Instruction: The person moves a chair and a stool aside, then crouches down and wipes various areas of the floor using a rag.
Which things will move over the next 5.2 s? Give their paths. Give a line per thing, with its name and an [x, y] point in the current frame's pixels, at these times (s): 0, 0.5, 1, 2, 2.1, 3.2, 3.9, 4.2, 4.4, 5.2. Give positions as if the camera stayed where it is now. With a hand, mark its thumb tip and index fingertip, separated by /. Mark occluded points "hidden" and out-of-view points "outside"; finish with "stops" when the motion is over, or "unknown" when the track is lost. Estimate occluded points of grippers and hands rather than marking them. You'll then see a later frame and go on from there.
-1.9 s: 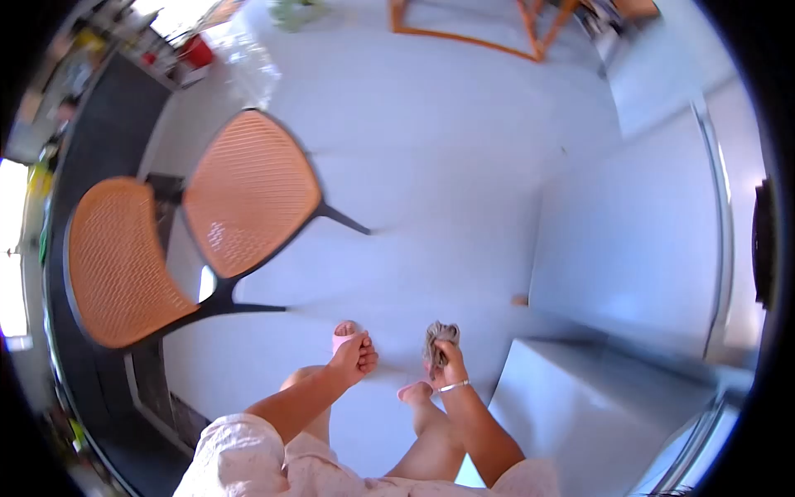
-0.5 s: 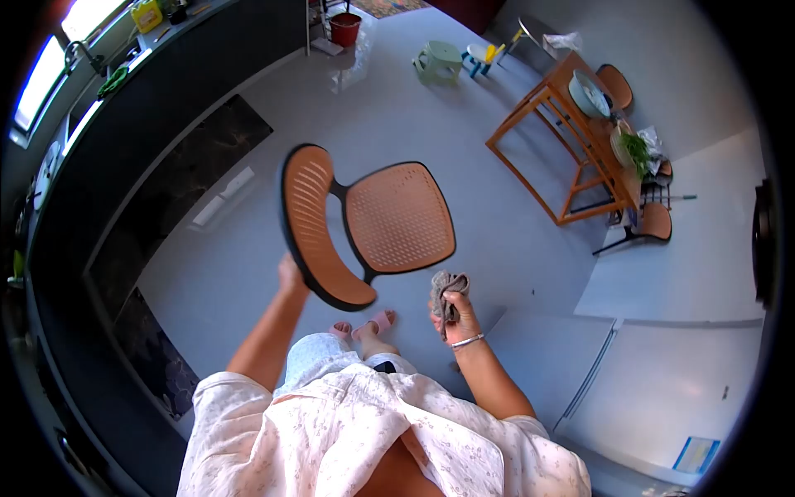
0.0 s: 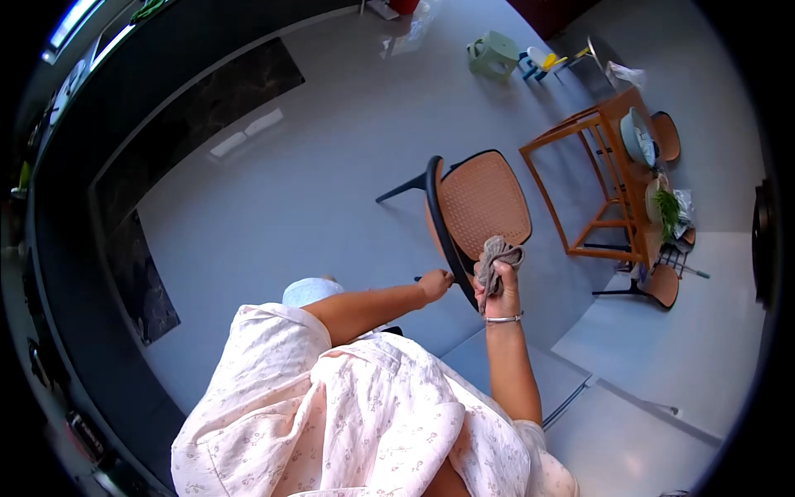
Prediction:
orange chair with black frame: [475, 214] [494, 214] stops
gray-brown rag: [496, 261] [378, 183] [400, 179] [450, 4] outside outside outside outside outside outside
left hand: [452, 272]/[447, 285] [284, 189]/[281, 200] [264, 109]/[261, 116] outside outside outside outside outside outside outside
right hand: [498, 259]/[494, 249] [372, 182]/[377, 169] [394, 185]/[401, 172] [450, 0]/[449, 2] outside outside outside outside outside outside

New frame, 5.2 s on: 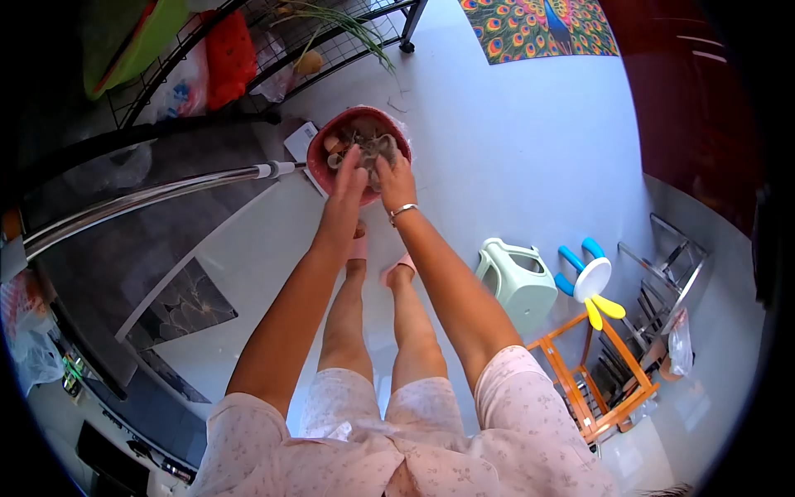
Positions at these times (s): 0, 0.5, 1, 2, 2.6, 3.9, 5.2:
light green plastic stool: [518, 282] [518, 282] [518, 282] [518, 282] [518, 300] [525, 332] [525, 332]
gray-brown rag: [374, 159] [367, 188] [354, 207] [430, 332] [467, 357] [507, 405] [394, 479]
left hand: [361, 166]/[355, 147] [329, 165]/[333, 160] [312, 181]/[318, 172] [446, 306]/[446, 307] [487, 339]/[482, 344] [525, 392]/[514, 393] [405, 478]/[402, 476]
right hand: [376, 156]/[381, 147] [403, 172]/[383, 168] [382, 203]/[362, 188] [496, 324]/[486, 327] [525, 326]/[512, 322] [509, 416]/[515, 390] outside

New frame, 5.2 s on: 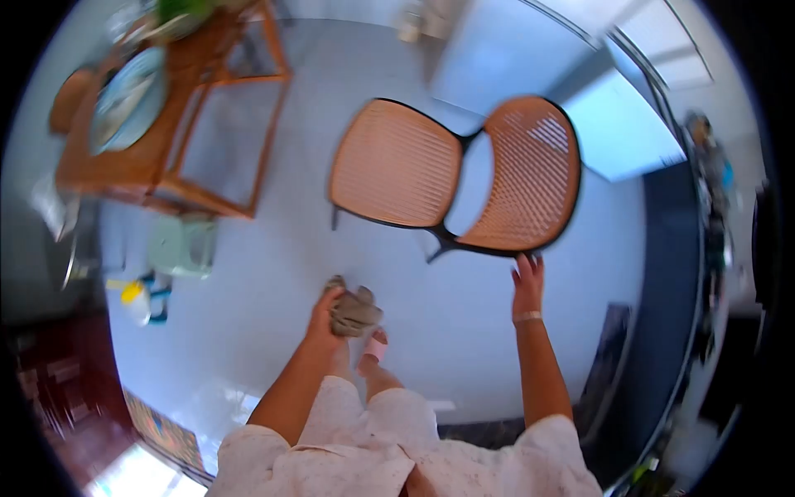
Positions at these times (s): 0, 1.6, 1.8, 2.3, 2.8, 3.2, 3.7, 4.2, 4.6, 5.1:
orange chair with black frame: [429, 171] [534, 356] [522, 393] [494, 412] [511, 418] [511, 418] [511, 418] [511, 418] [511, 418] hidden
gray-brown rag: [353, 311] [497, 369] [498, 398] [478, 345] [536, 307] [520, 225] [537, 226] [563, 264] [536, 262] [522, 227]
left hand: [338, 286]/[344, 288] [504, 355]/[503, 358] [507, 385]/[505, 386] [487, 334]/[484, 337] [540, 286]/[535, 292] [524, 209]/[521, 208] [501, 176]/[498, 178] [496, 174]/[495, 174] [440, 182]/[441, 180] [447, 176]/[449, 175]
right hand: [522, 255]/[533, 245] [584, 461]/[584, 455] [563, 485]/[559, 482] outside [541, 345]/[555, 324] [523, 237]/[519, 227] [549, 228]/[544, 227] [568, 261]/[567, 264] [541, 260]/[543, 262] [524, 216]/[529, 217]

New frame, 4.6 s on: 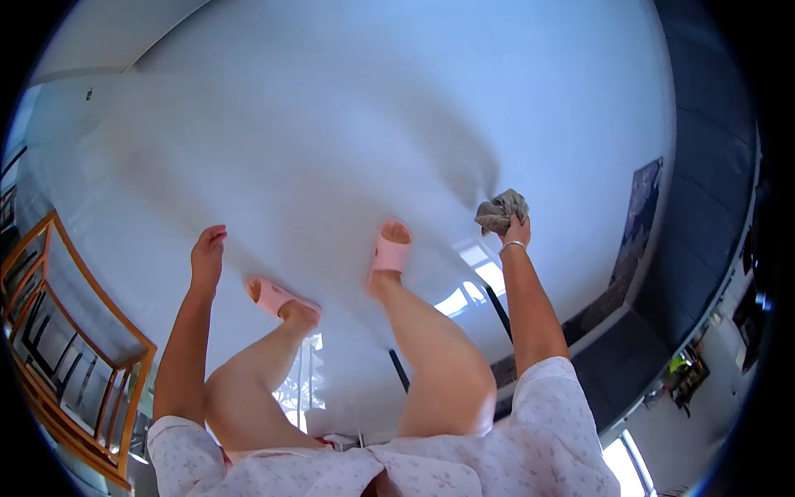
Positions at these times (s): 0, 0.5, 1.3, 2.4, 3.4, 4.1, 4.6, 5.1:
gray-brown rag: [501, 212] [455, 142] [208, 248] [222, 212] [427, 83] [192, 209] [249, 151] [192, 271]
left hand: [217, 242]/[221, 224] [224, 205]/[228, 197] [192, 284]/[180, 272] [172, 328]/[156, 320] [184, 304]/[182, 299] [192, 268]/[191, 261] [234, 262]/[237, 256] [282, 257]/[280, 250]
right hand: [511, 209]/[518, 204] [452, 120]/[466, 112] [196, 233]/[194, 229] [210, 196]/[209, 190] [419, 62]/[431, 62] [198, 217]/[184, 221] [259, 159]/[251, 140] [196, 274]/[189, 268]

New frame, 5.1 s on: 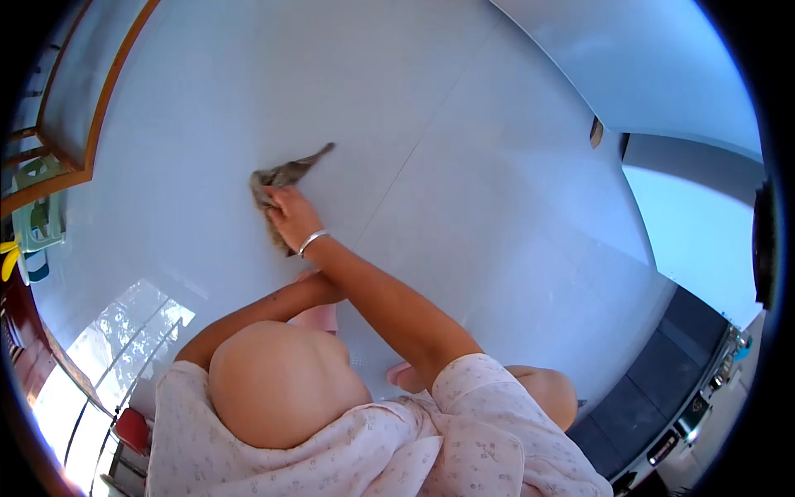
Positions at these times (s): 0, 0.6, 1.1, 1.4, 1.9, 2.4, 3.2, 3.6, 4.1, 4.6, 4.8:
gray-brown rag: [278, 193] [474, 167] [305, 173] [287, 201] [358, 179] [405, 189] [367, 180] [376, 178] [361, 167] [376, 166] [425, 188]
left hand: [354, 279]/[355, 271] [369, 246]/[377, 247] [353, 253]/[360, 258] [354, 251]/[362, 249] [338, 238]/[347, 232] [318, 132]/[335, 140] [325, 191]/[327, 189] [332, 146]/[333, 138] [298, 191]/[304, 195] [324, 172]/[331, 176] [354, 117]/[359, 128]
right hand: [279, 202]/[276, 184] [483, 156]/[479, 156] [286, 190]/[282, 175] [313, 171]/[300, 164] [385, 175]/[368, 151] [443, 140]/[413, 132] [413, 223]/[406, 210] [417, 185]/[440, 145] [410, 186]/[413, 158] [359, 197]/[349, 170] [406, 209]/[408, 179]

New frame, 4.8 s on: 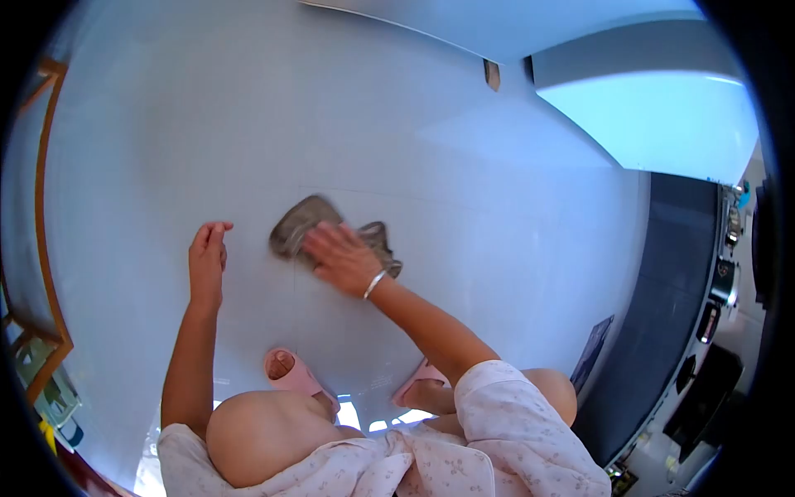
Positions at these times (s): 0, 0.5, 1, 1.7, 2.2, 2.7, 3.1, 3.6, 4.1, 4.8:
gray-brown rag: [325, 237] [424, 141] [266, 161] [497, 137] [302, 127] [357, 149] [498, 167] [471, 92] [395, 51] [455, 92]
left hand: [219, 220]/[230, 226] [293, 195]/[274, 205] [284, 198]/[277, 204] [289, 195]/[277, 204] [287, 198]/[277, 204] [283, 196]/[268, 205] [286, 181]/[273, 192] stops
right hand: [317, 266]/[305, 239] [397, 137]/[417, 116] [254, 159]/[252, 156] [484, 124]/[491, 117] [272, 146]/[272, 126] [380, 98]/[367, 106] [525, 124]/[509, 126] [495, 64]/[489, 72] [411, 31]/[413, 34] [465, 72]/[458, 67]

